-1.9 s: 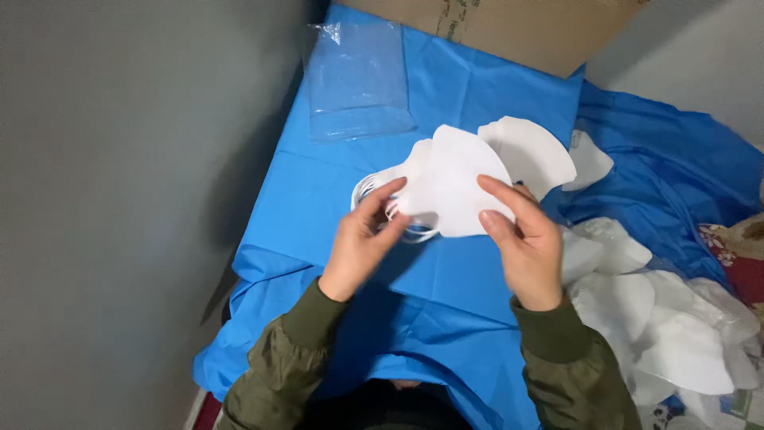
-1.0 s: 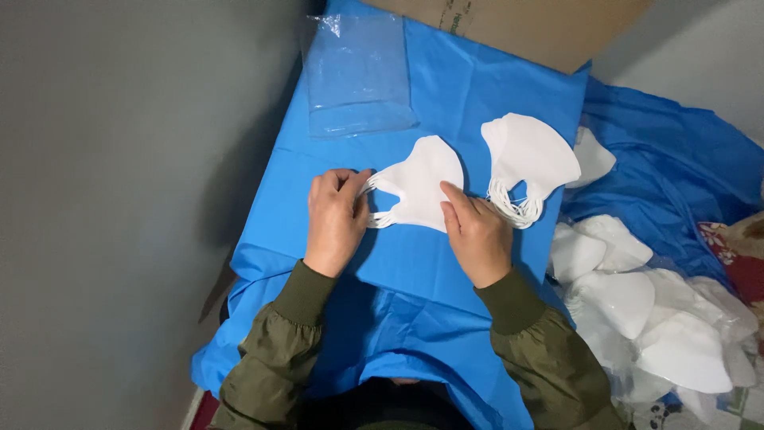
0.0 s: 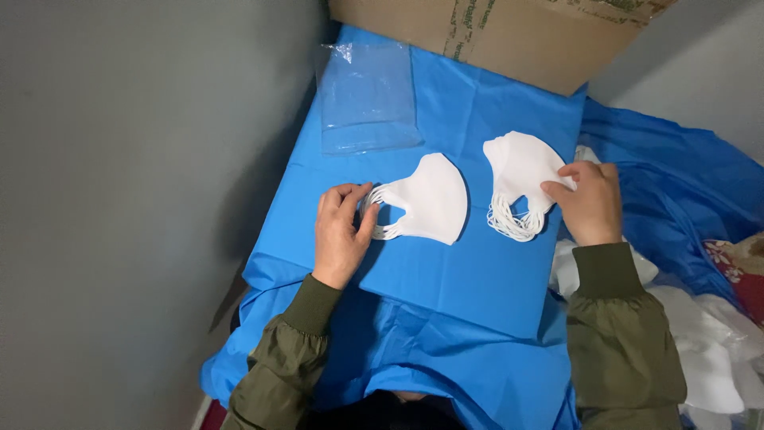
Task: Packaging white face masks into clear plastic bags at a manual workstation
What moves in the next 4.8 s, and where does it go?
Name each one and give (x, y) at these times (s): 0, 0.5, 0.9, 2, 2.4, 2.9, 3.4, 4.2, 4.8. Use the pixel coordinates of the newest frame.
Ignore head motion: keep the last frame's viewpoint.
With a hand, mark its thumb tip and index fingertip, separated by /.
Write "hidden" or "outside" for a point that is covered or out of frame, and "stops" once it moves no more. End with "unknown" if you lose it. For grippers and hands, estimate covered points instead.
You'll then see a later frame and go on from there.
white face mask: (529, 167) (526, 169) (515, 191) (427, 199) stops
left hand: (374, 204)/(369, 186) (373, 206)/(371, 187) (394, 216)/(384, 180) (374, 201)/(373, 181) stops
right hand: (543, 184)/(561, 175) (551, 189)/(553, 186) (556, 208)/(533, 186) (461, 208)/(457, 189) (461, 212)/(458, 193) (540, 189)/(566, 171) (543, 185)/(553, 183) (543, 186)/(552, 181) (556, 176)/(563, 162)

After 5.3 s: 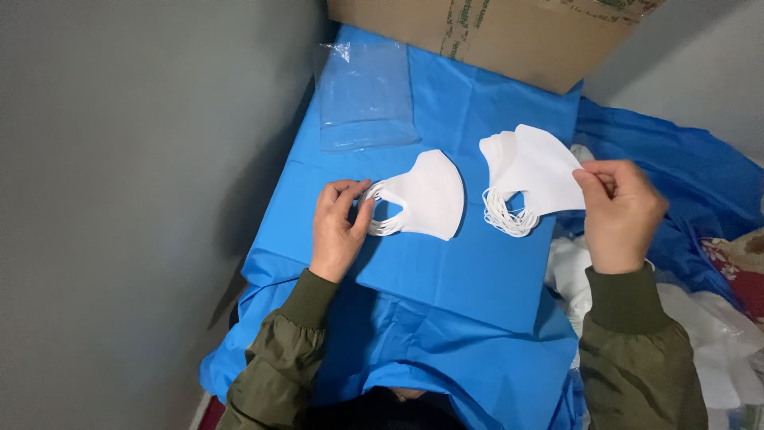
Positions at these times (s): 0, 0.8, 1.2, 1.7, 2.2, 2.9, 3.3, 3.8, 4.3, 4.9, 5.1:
white face mask: (543, 171) (525, 166) (526, 166) (513, 187) (439, 189) (427, 194) (427, 194) (427, 194) (427, 194) (427, 194) hidden
white face mask: hidden hidden hidden (525, 158) (525, 158) (525, 158) (525, 158) (525, 158) (522, 163) (504, 179) (462, 188)
left hand: (371, 200)/(369, 181) (372, 202)/(370, 183) (373, 202)/(371, 185) (400, 209)/(392, 172) (371, 194)/(373, 171) (377, 203)/(366, 176) (368, 199)/(359, 172) (367, 199)/(360, 176) (369, 199)/(362, 176) (389, 210)/(379, 173) (433, 243)/(408, 167)
right hand: (580, 171)/(584, 169) (544, 183)/(558, 174) (548, 183)/(563, 168) (545, 193)/(552, 194) (473, 208)/(482, 174) (479, 201)/(477, 187) (550, 183)/(577, 161) (548, 186)/(569, 162) (546, 185)/(555, 185) (531, 208)/(524, 171) (495, 221)/(496, 180)

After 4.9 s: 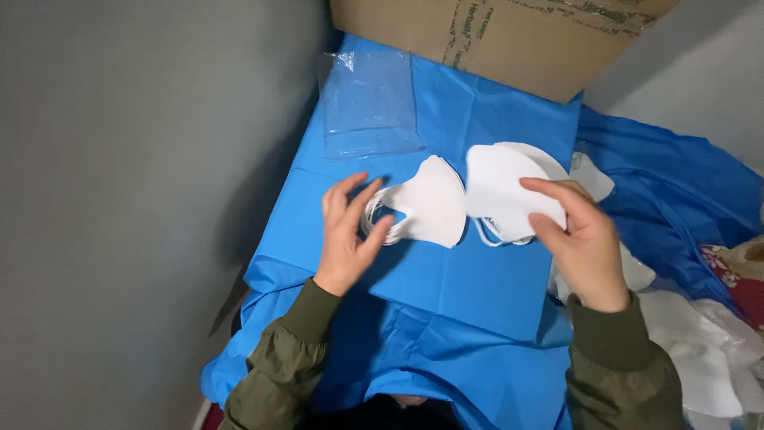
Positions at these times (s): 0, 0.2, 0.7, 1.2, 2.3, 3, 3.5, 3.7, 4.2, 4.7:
white face mask: (510, 191) (468, 200) (439, 197) (431, 199) (432, 201) (432, 201) hidden hidden hidden hidden
white face mask: hidden (533, 172) (533, 172) (533, 172) (528, 173) (530, 175) (454, 190) (439, 196) (432, 200) (433, 201)
left hand: (392, 218)/(382, 180) (436, 250)/(410, 175) (379, 192)/(383, 170) (371, 216)/(376, 190) (377, 209)/(372, 189) (379, 212)/(372, 187) (383, 205)/(380, 174) (373, 200)/(374, 174) (374, 215)/(376, 188) (378, 207)/(361, 174)
right hand: (533, 216)/(526, 180) (497, 229)/(498, 188) (465, 217)/(462, 195) (453, 220)/(452, 200) (541, 192)/(563, 172) (564, 184)/(573, 181) (479, 220)/(495, 175) (467, 221)/(475, 185) (456, 221)/(451, 199) (546, 186)/(557, 163)

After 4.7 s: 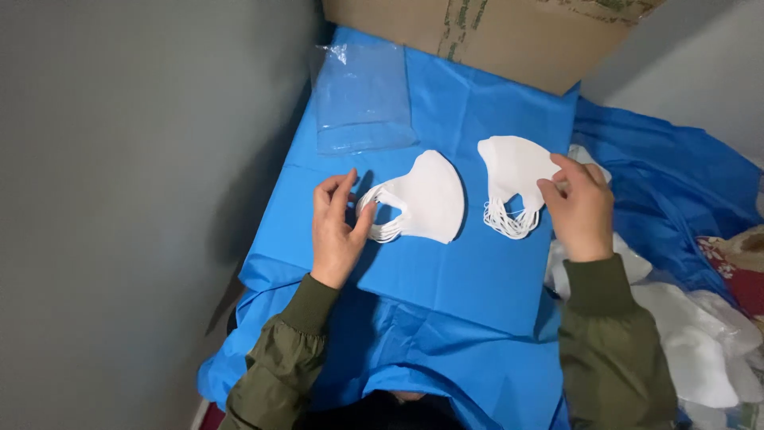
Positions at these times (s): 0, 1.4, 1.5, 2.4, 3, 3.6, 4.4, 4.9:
white face mask: (522, 168) (519, 166) (511, 183) (432, 191) (427, 198) (428, 197) (428, 197) hidden
white face mask: hidden hidden hidden (524, 169) (524, 169) (524, 169) (519, 169) (459, 201)
left hand: (373, 204)/(355, 171) (368, 201)/(357, 175) (372, 202)/(361, 175) (370, 195)/(373, 174) (367, 209)/(372, 188) (370, 202)/(363, 181) (370, 206)/(365, 183) (415, 242)/(391, 172)
right hand: (541, 180)/(553, 156) (534, 188)/(524, 163) (531, 184)/(514, 168) (460, 216)/(459, 191) (452, 217)/(447, 198) (536, 184)/(560, 154) (547, 175)/(555, 166) (502, 220)/(497, 185)

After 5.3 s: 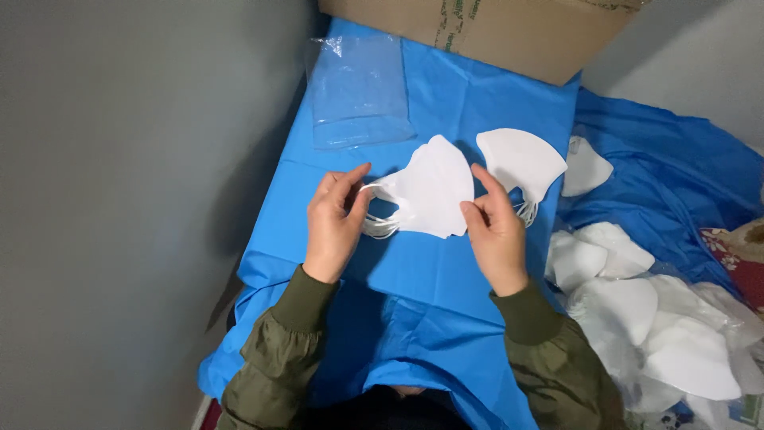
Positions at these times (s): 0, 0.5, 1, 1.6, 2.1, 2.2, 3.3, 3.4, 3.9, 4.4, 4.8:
white face mask: (523, 161) (523, 161) (523, 161) (523, 161) (516, 161) (517, 160) (428, 189) stops
left hand: (365, 192)/(366, 166) (367, 204)/(370, 178) (374, 201)/(364, 176) (370, 199)/(362, 177) (369, 198)/(361, 175) (370, 200)/(362, 176) (366, 195)/(367, 171) (364, 197)/(367, 174) (367, 207)/(370, 180) (376, 203)/(365, 179) (374, 201)/(365, 180)
right hand: (470, 208)/(475, 173) (454, 206)/(452, 177) (494, 191)/(494, 170) (536, 175)/(557, 141) (541, 166)/(552, 152) (550, 161)/(559, 156) (459, 209)/(463, 175) (458, 210)/(459, 178) (456, 211)/(450, 184) (474, 195)/(473, 174) (528, 175)/(552, 136)

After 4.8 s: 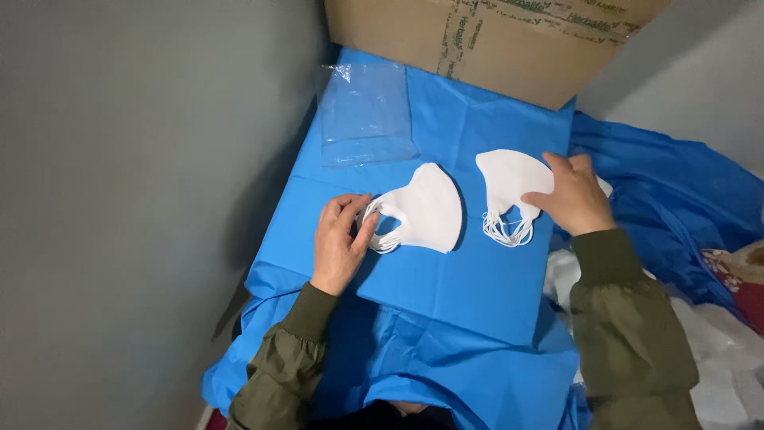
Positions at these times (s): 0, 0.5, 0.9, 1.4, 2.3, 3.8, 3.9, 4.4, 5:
white face mask: (516, 179) (516, 179) (514, 179) (512, 180) (506, 209) (427, 208) stops
left hand: (377, 216)/(369, 196) (375, 215)/(370, 197) (377, 215)/(370, 197) (375, 216)/(369, 198) (412, 230)/(409, 198) (378, 218)/(371, 194) stops
right hand: (526, 194)/(549, 157) (525, 195)/(541, 160) (526, 197)/(542, 162) (527, 197)/(533, 180) (526, 218)/(514, 210) (496, 202)/(491, 180) (517, 193)/(523, 169) (531, 191)/(547, 177) (535, 193)/(539, 193)

